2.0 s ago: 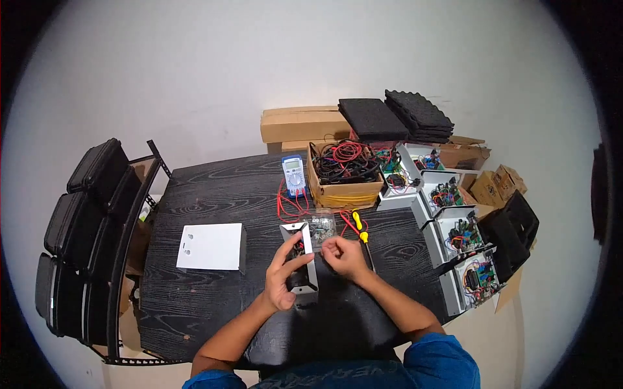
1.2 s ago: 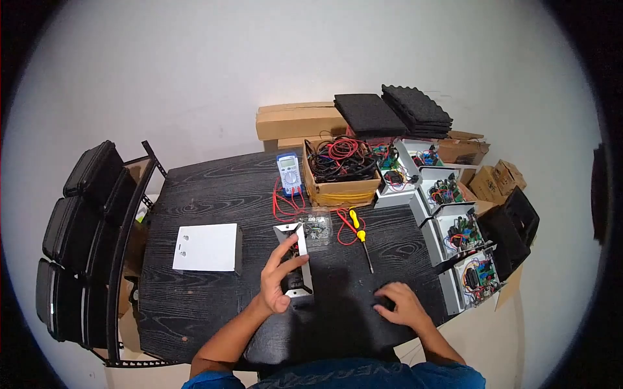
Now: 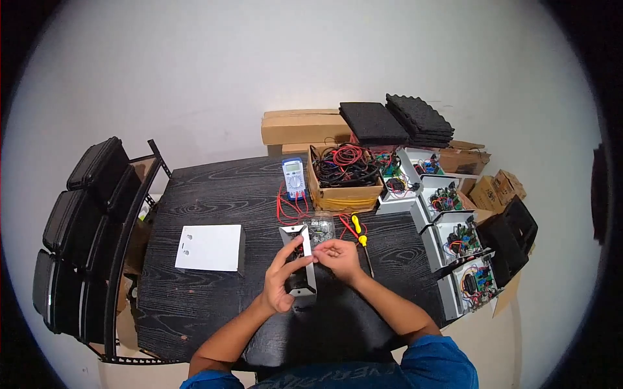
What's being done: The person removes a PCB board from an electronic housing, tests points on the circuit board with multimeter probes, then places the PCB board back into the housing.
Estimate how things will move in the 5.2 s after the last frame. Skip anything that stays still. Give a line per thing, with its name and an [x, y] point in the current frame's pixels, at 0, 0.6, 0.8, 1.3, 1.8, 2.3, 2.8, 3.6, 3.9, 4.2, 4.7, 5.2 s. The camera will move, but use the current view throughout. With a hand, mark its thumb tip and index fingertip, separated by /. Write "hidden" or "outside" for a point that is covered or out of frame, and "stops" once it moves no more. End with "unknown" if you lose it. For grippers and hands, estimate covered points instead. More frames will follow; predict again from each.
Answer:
right hand: [317, 253]/[314, 249] [313, 258]/[312, 253] [313, 257]/[313, 252] [313, 257]/[311, 251] [313, 258]/[313, 253] [314, 255]/[313, 254] [314, 256]/[314, 252] [318, 260]/[317, 256] [316, 260]/[317, 255] [315, 261]/[316, 254] [312, 257]/[313, 255] [324, 243]/[323, 234]

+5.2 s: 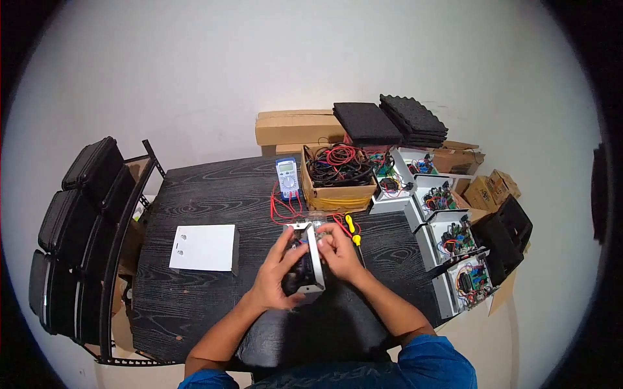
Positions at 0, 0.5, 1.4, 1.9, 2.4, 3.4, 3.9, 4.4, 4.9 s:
open metal housing with circuit board: [303, 263] [316, 260] [303, 276] [308, 257] [296, 260] [287, 261] [293, 260] [301, 258] [304, 258]
yellow and black screwdriver: [357, 240] [357, 240] [356, 235] [356, 238] [369, 244] stops
left hand: [310, 302]/[302, 243] [308, 299]/[291, 232] [301, 304]/[304, 249] [302, 295]/[296, 247] [299, 300]/[288, 251] [294, 305]/[301, 260] [304, 296]/[310, 258] [310, 293]/[294, 235] [307, 299]/[280, 228]
right hand: [317, 242]/[317, 233] [339, 230]/[328, 222] [354, 236]/[356, 217] [352, 238]/[354, 218] [317, 275]/[319, 268] [303, 275]/[304, 274] [311, 269]/[315, 273] [317, 270]/[322, 270] [320, 272]/[320, 269]

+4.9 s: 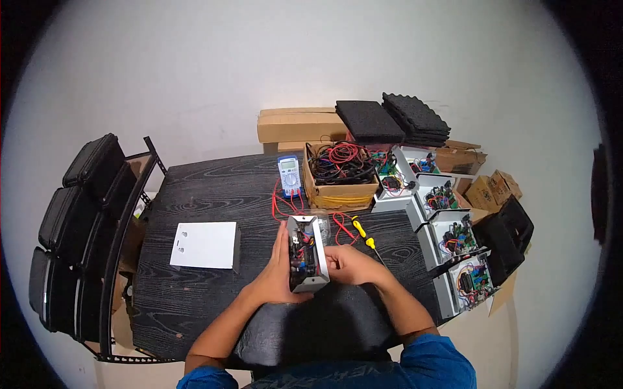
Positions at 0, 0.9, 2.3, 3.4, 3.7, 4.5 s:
open metal housing with circuit board: [306, 256] [313, 253] [302, 271] stops
yellow and black screwdriver: [371, 243] [371, 243] [353, 218] [315, 246] [312, 239] [323, 249]
left hand: [308, 297]/[282, 226] [301, 295]/[287, 224] [301, 302]/[305, 246] [305, 301]/[298, 245] stops
right hand: [321, 270]/[321, 267] [323, 266]/[313, 262] [352, 223]/[359, 190] [316, 250]/[318, 221] [315, 244]/[313, 216] [321, 257]/[329, 225]

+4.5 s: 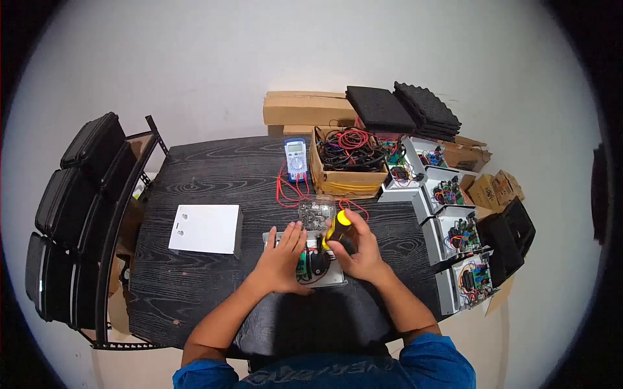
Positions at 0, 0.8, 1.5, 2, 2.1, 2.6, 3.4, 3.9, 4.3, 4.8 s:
yellow and black screwdriver: [331, 237] [327, 252] [325, 258] [325, 258] [323, 261] [325, 259] stops
right hand: [329, 246]/[339, 213] [328, 259]/[333, 231] [325, 266]/[327, 241] [321, 271]/[322, 247] [324, 268]/[322, 244] [322, 269]/[325, 241] [324, 271]/[326, 242] [327, 265]/[329, 238] [331, 265]/[331, 234] [324, 269]/[324, 240]

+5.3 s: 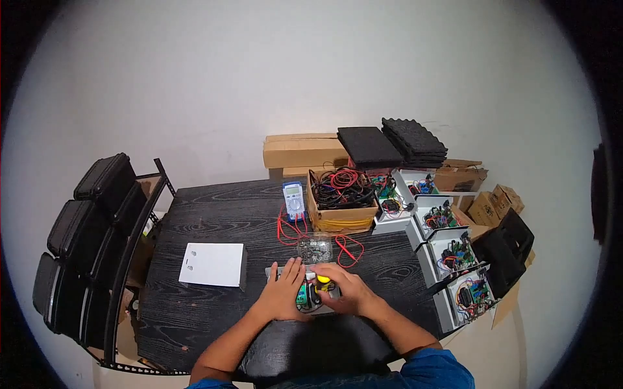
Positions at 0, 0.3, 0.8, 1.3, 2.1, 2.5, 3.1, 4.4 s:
right hand: [318, 295]/[315, 270] [317, 296]/[316, 270] [321, 292]/[316, 267] [322, 289]/[318, 265] [318, 293]/[317, 267] [319, 292]/[317, 266] [322, 294]/[325, 269] [324, 293]/[331, 269]

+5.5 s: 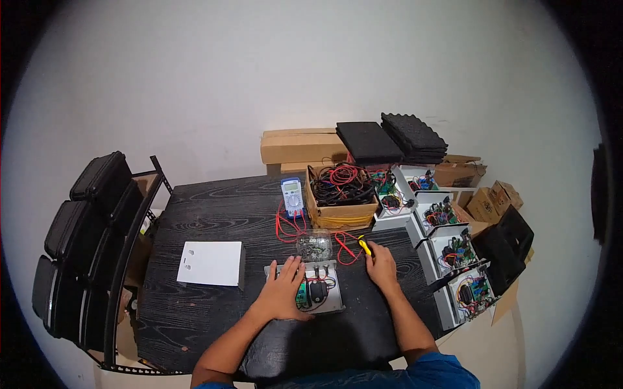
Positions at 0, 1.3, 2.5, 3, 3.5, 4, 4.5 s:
open metal housing with circuit board: hidden [298, 304] [312, 326] [306, 306] [303, 293] stops
right hand: [368, 257]/[371, 243] [331, 317]/[340, 319] [338, 346]/[317, 299] [330, 330]/[317, 284] [324, 310]/[318, 268] [337, 274]/[339, 252] [335, 275]/[335, 255]

